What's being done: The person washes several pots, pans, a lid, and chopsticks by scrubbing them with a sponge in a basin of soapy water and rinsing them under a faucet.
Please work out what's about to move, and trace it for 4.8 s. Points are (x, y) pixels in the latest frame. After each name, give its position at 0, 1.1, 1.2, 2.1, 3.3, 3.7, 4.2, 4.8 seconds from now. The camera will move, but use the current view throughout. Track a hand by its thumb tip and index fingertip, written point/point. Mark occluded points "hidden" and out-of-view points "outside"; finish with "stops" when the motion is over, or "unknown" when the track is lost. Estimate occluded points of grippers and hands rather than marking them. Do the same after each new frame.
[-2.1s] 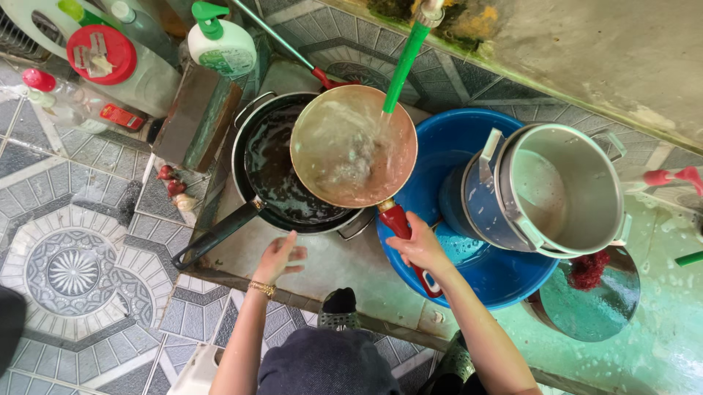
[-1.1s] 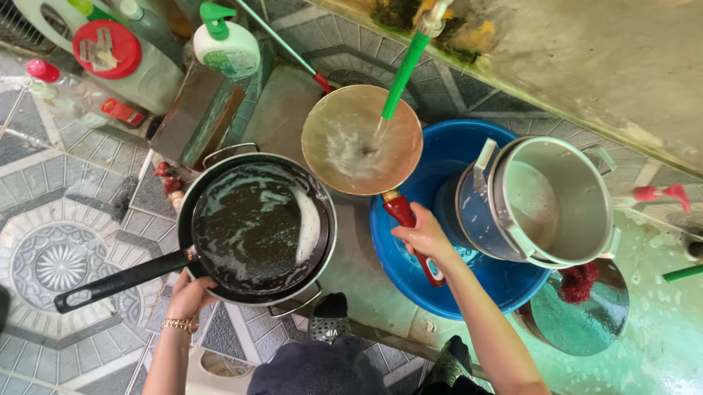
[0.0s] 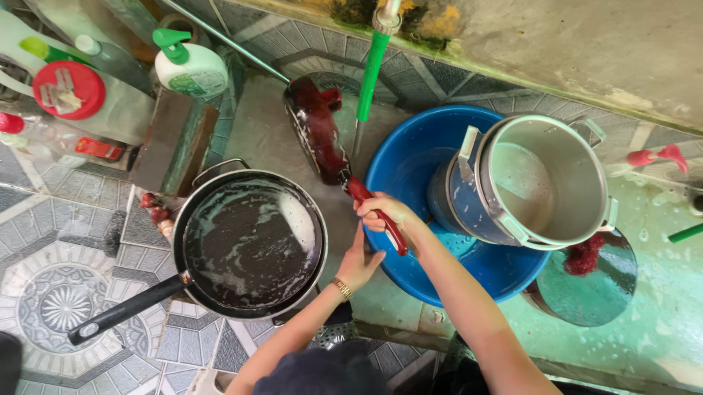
red frying pan with red handle: (316, 132) (339, 134) (333, 136) (355, 149) (399, 196) (372, 166) (359, 161) (341, 146)
left hand: (385, 258)/(363, 224) (321, 171)/(339, 169) (324, 171)/(342, 166) (299, 161)/(315, 154) (335, 149)/(368, 166) (322, 170)/(327, 168) (306, 169)/(316, 162) (289, 156)/(289, 153)
right hand: (361, 210)/(358, 208) (358, 207)/(364, 203) (361, 195)/(368, 184) (391, 214)/(401, 187) (479, 264)/(471, 241) (445, 225)/(436, 205) (396, 188)/(394, 168) (379, 175)/(375, 159)

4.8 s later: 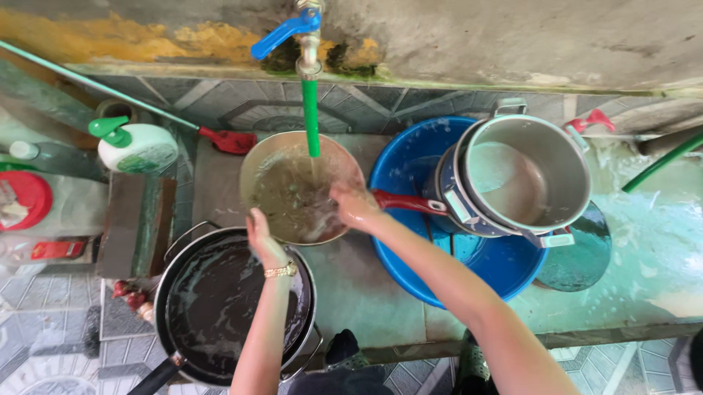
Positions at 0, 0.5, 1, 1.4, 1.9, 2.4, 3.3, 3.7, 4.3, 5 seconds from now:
red frying pan with red handle: (302, 188) (209, 172) (213, 163) (314, 182) (384, 196) (374, 206) (349, 195) (355, 202) (372, 242) (462, 162)
blue faucet lever: (283, 35) (283, 35) (283, 35) (283, 35) (283, 35) (283, 35) (283, 35) (289, 26) outside outside
left hand: (253, 211)/(254, 206) (161, 215)/(150, 200) (154, 191)/(145, 178) (254, 174)/(261, 166) (334, 170)/(329, 164) (319, 153)/(321, 158) (303, 122)/(297, 104) (280, 43)/(281, 33) (291, 148)/(291, 151) (382, 165)/(406, 165)
right hand: (347, 204)/(338, 191) (349, 186)/(338, 163) (345, 187)/(341, 173) (390, 257)/(389, 229) (450, 284)/(453, 237) (447, 290)/(442, 243) (419, 277)/(414, 239) (426, 288)/(421, 246) (463, 328)/(444, 277) (598, 344)/(542, 294)

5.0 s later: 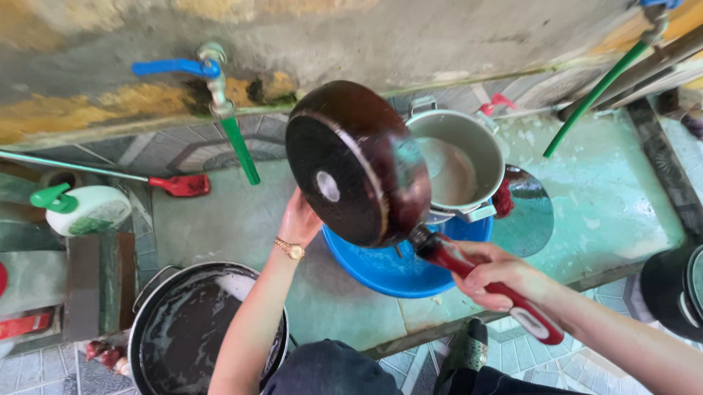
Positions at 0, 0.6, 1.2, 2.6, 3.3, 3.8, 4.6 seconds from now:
red frying pan with red handle: (357, 165) (348, 176) (400, 32) hidden hidden hidden hidden
left hand: (303, 182)/(325, 177) (257, 98)/(264, 115) (224, 47)/(250, 20) unknown
right hand: (472, 285)/(434, 257) (547, 217)/(474, 194) (540, 59)/outside unknown

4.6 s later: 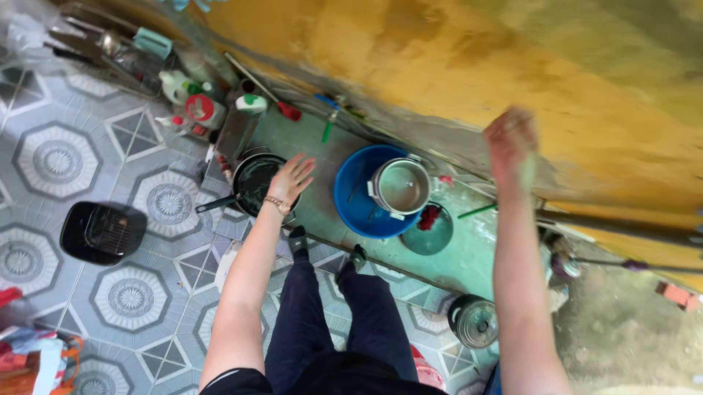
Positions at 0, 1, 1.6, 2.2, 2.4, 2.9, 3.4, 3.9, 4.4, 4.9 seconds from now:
black frying pan with black handle: (258, 184) (273, 194) (284, 191) (323, 155) (324, 151) (324, 146) (324, 144) (324, 145) (316, 157) (306, 147)
left hand: (292, 161)/(303, 153) (252, 210)/(243, 220) (266, 211)/(257, 225) (313, 174)/(306, 186) (320, 172)/(315, 185) (329, 167)/(328, 172) (330, 175)/(331, 170) (328, 169)/(330, 169) (305, 159)/(304, 157) (310, 172)/(311, 174)
right hand: (510, 126)/(513, 117) (336, 165)/(336, 165) (331, 114)/(332, 101) (315, 112)/(324, 109) (314, 110)/(323, 107) (313, 110)/(323, 106) (325, 124)/(327, 111) (329, 182)/(331, 169) (331, 179)/(328, 175) (322, 175)/(318, 167)

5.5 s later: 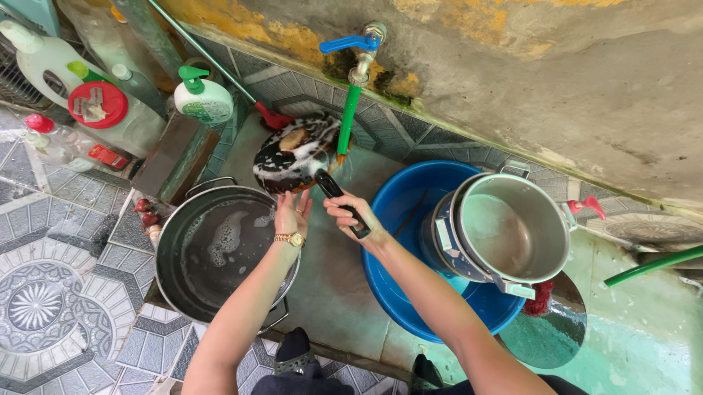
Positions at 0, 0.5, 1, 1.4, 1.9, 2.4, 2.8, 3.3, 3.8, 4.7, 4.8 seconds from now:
black frying pan with black handle: (299, 154) (329, 165) (326, 167) (317, 171) (323, 164) (323, 165) (326, 174) (315, 167) (246, 112) (312, 201) (318, 205)
left hand: (287, 192)/(290, 188) (317, 198)/(316, 194) (317, 202)/(323, 203) (316, 202)/(320, 203) (348, 205)/(323, 199) (364, 209)/(331, 207) (365, 227)/(352, 214) (335, 224)/(325, 214) (272, 252)/(254, 216) (241, 282)/(239, 261) (254, 282)/(249, 266)
right hand: (335, 201)/(325, 189) (361, 216)/(353, 200) (356, 228)/(365, 216) (338, 172)/(350, 152) (352, 151)/(352, 139) (351, 155)/(356, 144) (360, 184)/(362, 175) (371, 186)/(373, 180) (365, 189)/(364, 188) (364, 178)/(368, 171) (366, 184)/(375, 172)

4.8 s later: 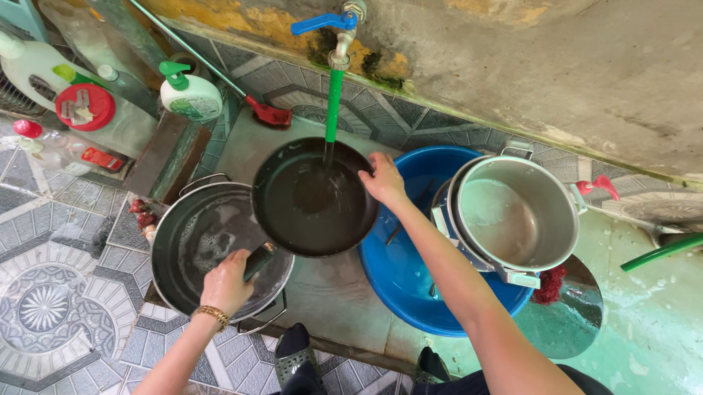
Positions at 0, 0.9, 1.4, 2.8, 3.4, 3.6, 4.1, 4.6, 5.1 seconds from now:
black frying pan with black handle: (314, 196) (354, 187) (360, 185) (379, 201) (374, 204) (372, 207) (360, 201) (332, 179) (280, 174)
wide metal pot with two wire handles: (222, 251) (222, 251) (222, 251) (222, 251) (249, 231) (278, 202) (297, 176) (288, 184) (288, 184)
left hand: (254, 275)/(248, 260) (285, 247)/(285, 235) (268, 221)/(276, 206) (319, 263)/(312, 251) (214, 287)/(199, 289) (244, 246)/(233, 248) (292, 213)/(284, 204) (309, 214)/(313, 210) (248, 216)/(229, 195)
right hand: (363, 173)/(371, 160) (349, 170)/(361, 147) (366, 236)/(361, 235) (352, 260)/(349, 246) (362, 266)/(358, 262) (363, 270)/(359, 265) (377, 261)/(369, 257) (368, 193)/(358, 194) (350, 215)/(334, 209)

